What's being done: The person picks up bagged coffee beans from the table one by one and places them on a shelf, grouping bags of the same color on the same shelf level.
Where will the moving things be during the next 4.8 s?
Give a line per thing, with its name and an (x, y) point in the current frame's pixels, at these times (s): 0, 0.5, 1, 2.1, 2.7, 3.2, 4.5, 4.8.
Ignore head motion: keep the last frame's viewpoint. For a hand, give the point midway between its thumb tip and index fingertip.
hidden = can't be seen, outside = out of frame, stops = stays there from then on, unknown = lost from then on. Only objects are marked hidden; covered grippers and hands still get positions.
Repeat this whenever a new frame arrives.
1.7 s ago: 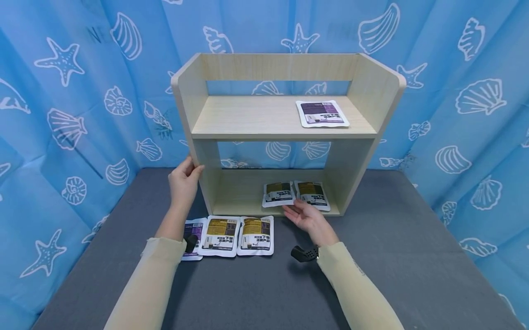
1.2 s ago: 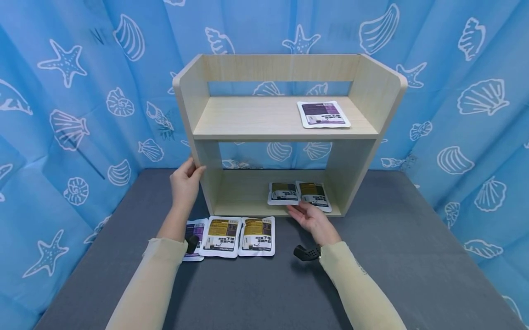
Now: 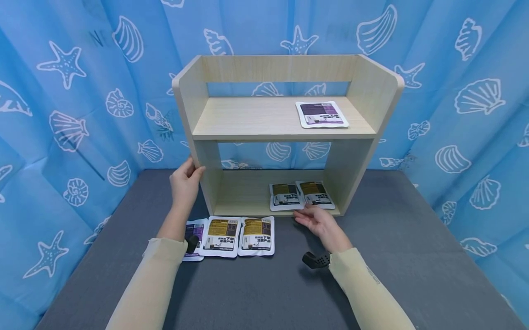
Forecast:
right hand: (311, 208) (316, 213) (314, 221) (291, 245) (286, 247) (281, 245) (275, 243) (275, 244)

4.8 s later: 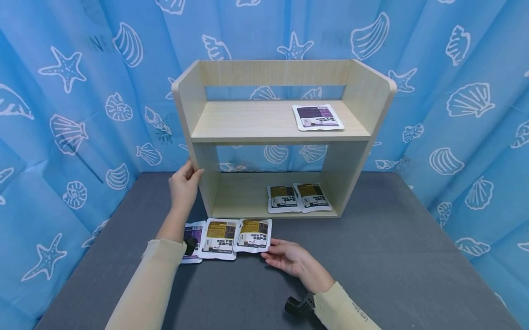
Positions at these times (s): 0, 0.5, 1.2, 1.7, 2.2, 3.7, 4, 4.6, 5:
yellow and white coffee bag: (254, 235) (253, 235) (254, 229) (254, 223) (254, 218) (255, 207) (255, 205) (254, 202) (254, 199)
right hand: (273, 245) (273, 246) (274, 240) (274, 234) (274, 228) (275, 215) (275, 212) (274, 209) (274, 206)

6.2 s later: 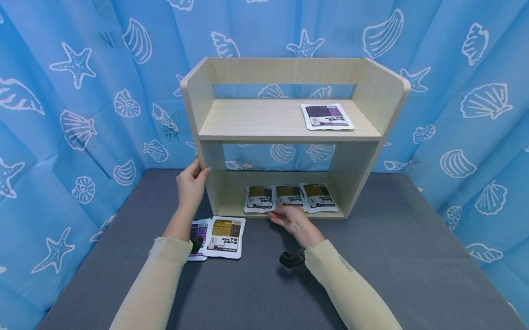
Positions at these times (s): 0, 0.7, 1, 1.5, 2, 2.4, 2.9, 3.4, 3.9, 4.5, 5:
yellow and white coffee bag: (225, 237) (225, 237) (225, 237) (225, 237) (225, 237) (225, 237) (224, 236) (224, 236) (223, 235) (224, 236) (233, 228)
right hand: (280, 208) (279, 218) (276, 224) (269, 236) (262, 243) (256, 245) (248, 245) (240, 243) (239, 243) (245, 244) (253, 235)

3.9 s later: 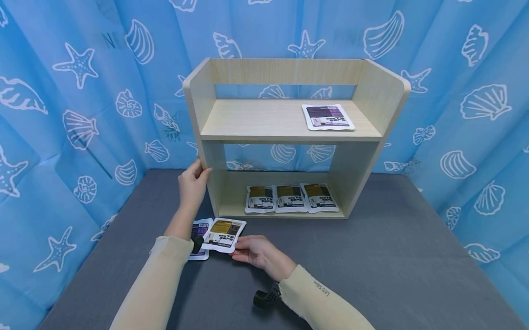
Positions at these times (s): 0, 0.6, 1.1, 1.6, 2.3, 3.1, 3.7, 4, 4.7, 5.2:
yellow and white coffee bag: (224, 235) (225, 235) (234, 227) (239, 215) (241, 205) (236, 198) stops
left hand: (215, 163) (215, 163) (214, 163) (215, 164) (215, 164) (216, 164) (216, 164) (216, 164) (213, 165) (203, 174)
right hand: (240, 242) (246, 243) (254, 235) (259, 222) (259, 211) (254, 202) (256, 202) (256, 203) (273, 204) (300, 199)

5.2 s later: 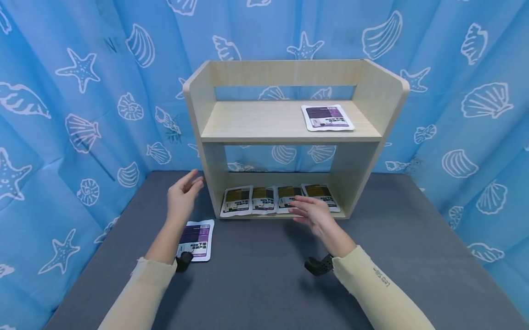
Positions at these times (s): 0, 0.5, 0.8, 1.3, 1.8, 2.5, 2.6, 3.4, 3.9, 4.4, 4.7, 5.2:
left hand: (204, 175) (197, 191) (195, 197) (192, 209) (187, 220) (179, 228) (178, 229) (176, 240) (176, 241) (178, 241) (180, 243) (185, 244)
right hand: (300, 199) (332, 191) (353, 186) (378, 179) (374, 172) (375, 168) (375, 168) (391, 146) (401, 126) (402, 109) stops

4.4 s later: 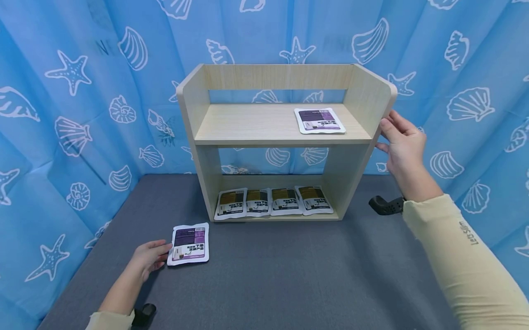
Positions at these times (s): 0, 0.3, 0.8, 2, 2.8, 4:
purple and white coffee bag: (188, 244) (189, 243) (190, 244) (192, 237) (199, 230) (203, 216)
left hand: (172, 245) (174, 247) (178, 248) (182, 239) (186, 232) (191, 215)

